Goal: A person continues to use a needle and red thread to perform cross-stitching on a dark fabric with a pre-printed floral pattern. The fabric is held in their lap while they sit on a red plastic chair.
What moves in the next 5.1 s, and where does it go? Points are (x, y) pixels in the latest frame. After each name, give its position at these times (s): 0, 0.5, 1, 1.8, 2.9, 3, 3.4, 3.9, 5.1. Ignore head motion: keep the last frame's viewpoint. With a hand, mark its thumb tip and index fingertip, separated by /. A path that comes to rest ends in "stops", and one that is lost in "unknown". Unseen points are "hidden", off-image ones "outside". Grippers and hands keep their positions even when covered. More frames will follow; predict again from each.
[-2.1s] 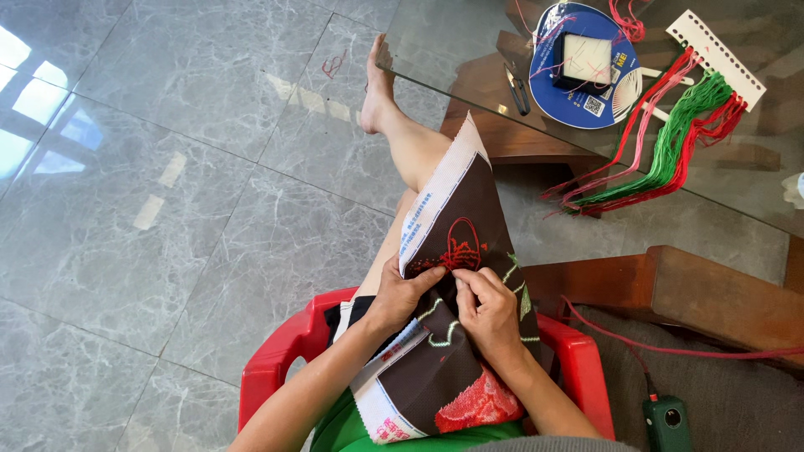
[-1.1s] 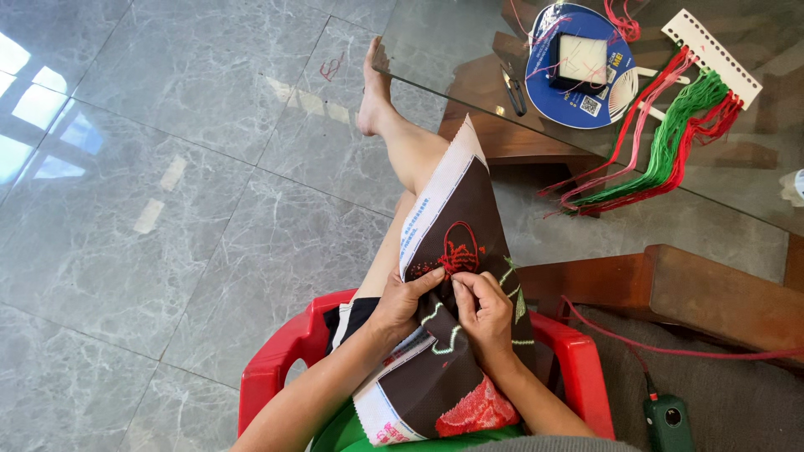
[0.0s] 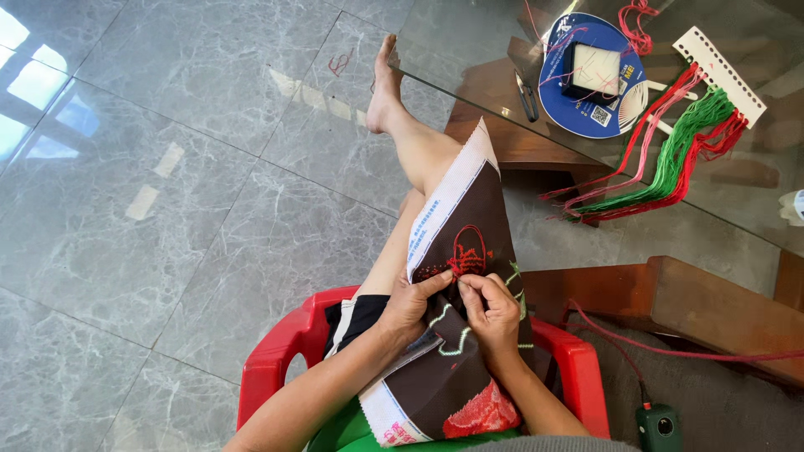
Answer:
needle with red thread: (456, 277) (456, 276) (467, 246) (526, 259) (443, 267) (450, 257) (483, 172) (524, 90) outside
right hand: (462, 282)/(459, 280) (461, 281)/(459, 280) (471, 243)/(472, 243) (529, 259)/(534, 258) (447, 266)/(452, 268) (459, 250)/(461, 259) (487, 174)/(480, 183) (532, 98)/(526, 97) outside/(549, 12)

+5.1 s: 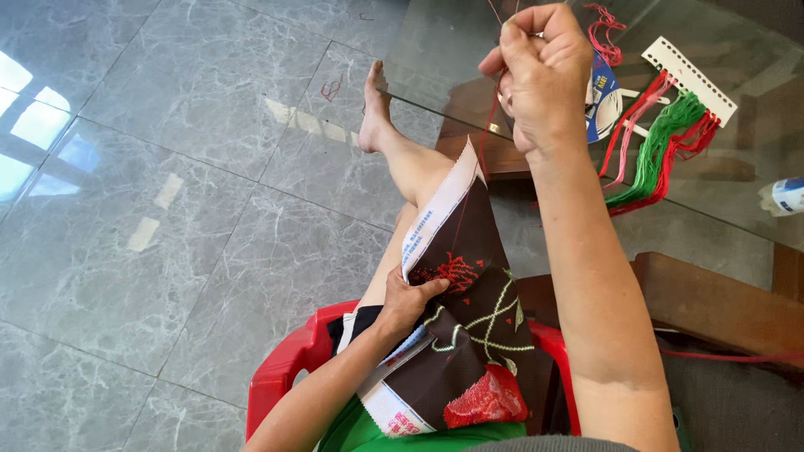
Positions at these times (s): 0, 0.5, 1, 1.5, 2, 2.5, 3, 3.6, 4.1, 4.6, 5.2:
needle with red thread: (501, 21) (504, 251) (453, 286) (455, 286) (457, 285) (454, 288) (455, 291) (456, 291) (457, 287) (460, 271) (496, 235)
left hand: (449, 281)/(438, 258) (456, 283)/(446, 265) (458, 285)/(447, 265) (460, 288)/(449, 266) (457, 288)/(447, 272) (456, 279)/(443, 271) (456, 284)/(442, 273) (458, 290)/(445, 278) (459, 283)/(444, 268) (464, 283)/(449, 264) (460, 282)/(445, 262)
right hand: (506, 23)/(512, 34) (516, 252)/(511, 254) (461, 295)/(455, 287) (464, 296)/(456, 288) (464, 292)/(456, 285) (463, 293)/(457, 290) (461, 294)/(457, 291) (460, 294)/(459, 292) (464, 297)/(461, 293) (465, 276)/(465, 271) (507, 242)/(502, 250)

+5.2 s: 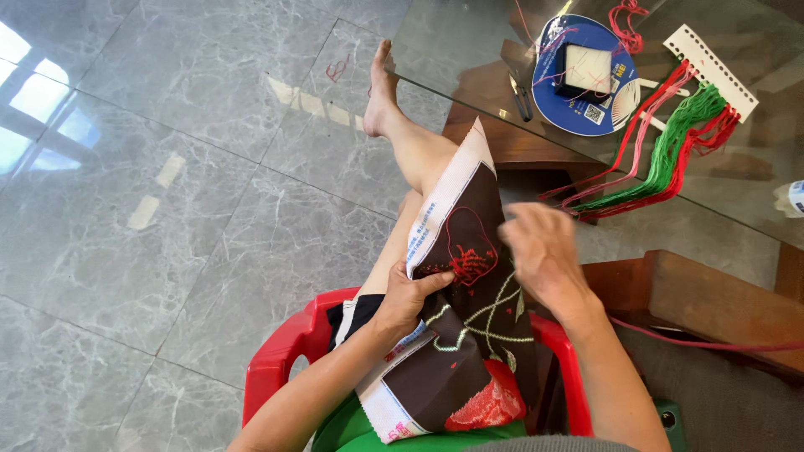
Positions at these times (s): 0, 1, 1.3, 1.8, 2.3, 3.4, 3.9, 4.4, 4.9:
needle with red thread: (501, 227) (455, 266) (451, 259) (439, 251) (484, 128) (523, 82) (550, 134) (469, 287) (462, 284)
left hand: (463, 275)/(448, 253) (461, 278)/(444, 250) (455, 275)/(440, 250) (452, 262)/(437, 241) (457, 273)/(445, 251) (461, 277)/(447, 248) (464, 275)/(453, 262) (459, 284)/(454, 262) (459, 281)/(455, 260)
right hand: (512, 235)/(508, 243) (458, 269)/(462, 268) (455, 259)/(456, 265) (442, 250)/(444, 255) (488, 122)/(485, 134) (531, 90)/(519, 95) (567, 142)/(563, 135) (476, 299)/(473, 287) (471, 293)/(467, 282)

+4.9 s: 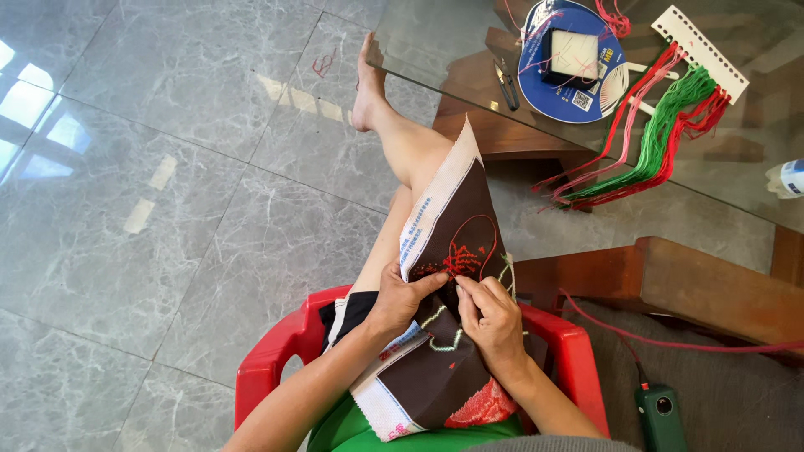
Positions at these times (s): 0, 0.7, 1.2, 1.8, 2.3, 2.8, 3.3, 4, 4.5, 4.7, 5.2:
needle with red thread: (454, 277) (454, 275) (454, 276) (456, 276) (452, 276) (451, 279) (452, 280) (453, 280) (456, 276) (453, 257) (445, 229)
right hand: (463, 286)/(458, 276) (463, 284)/(454, 277) (464, 284)/(456, 278) (465, 281)/(458, 278) (460, 282)/(454, 279) (458, 283)/(452, 280) (459, 286)/(454, 283) (461, 286)/(455, 284) (457, 281)/(466, 276) (455, 264)/(461, 256) (452, 225)/(454, 233)

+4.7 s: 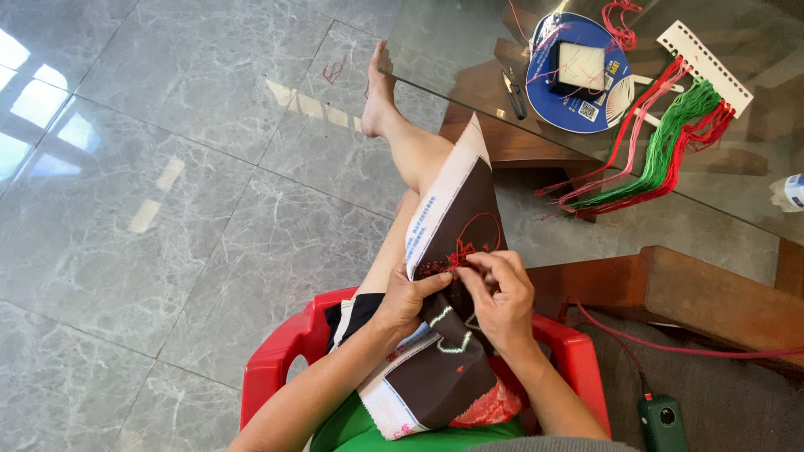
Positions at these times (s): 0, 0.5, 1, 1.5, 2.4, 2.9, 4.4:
needle with red thread: (460, 261) (453, 234) (473, 124) (524, 40) (525, 73) (499, 99) (453, 266)
left hand: (458, 274)/(447, 254) (463, 280)/(450, 251) (455, 265)/(447, 247) (447, 265)/(442, 246) (438, 259)/(436, 249) (459, 274)/(445, 248) (454, 268)/(443, 245)
right hand: (462, 268)/(468, 261) (459, 230)/(461, 238) (476, 127)/(464, 139) (529, 46)/(522, 53) (534, 81)/(526, 86) (500, 106)/(493, 108) (464, 272)/(457, 267)

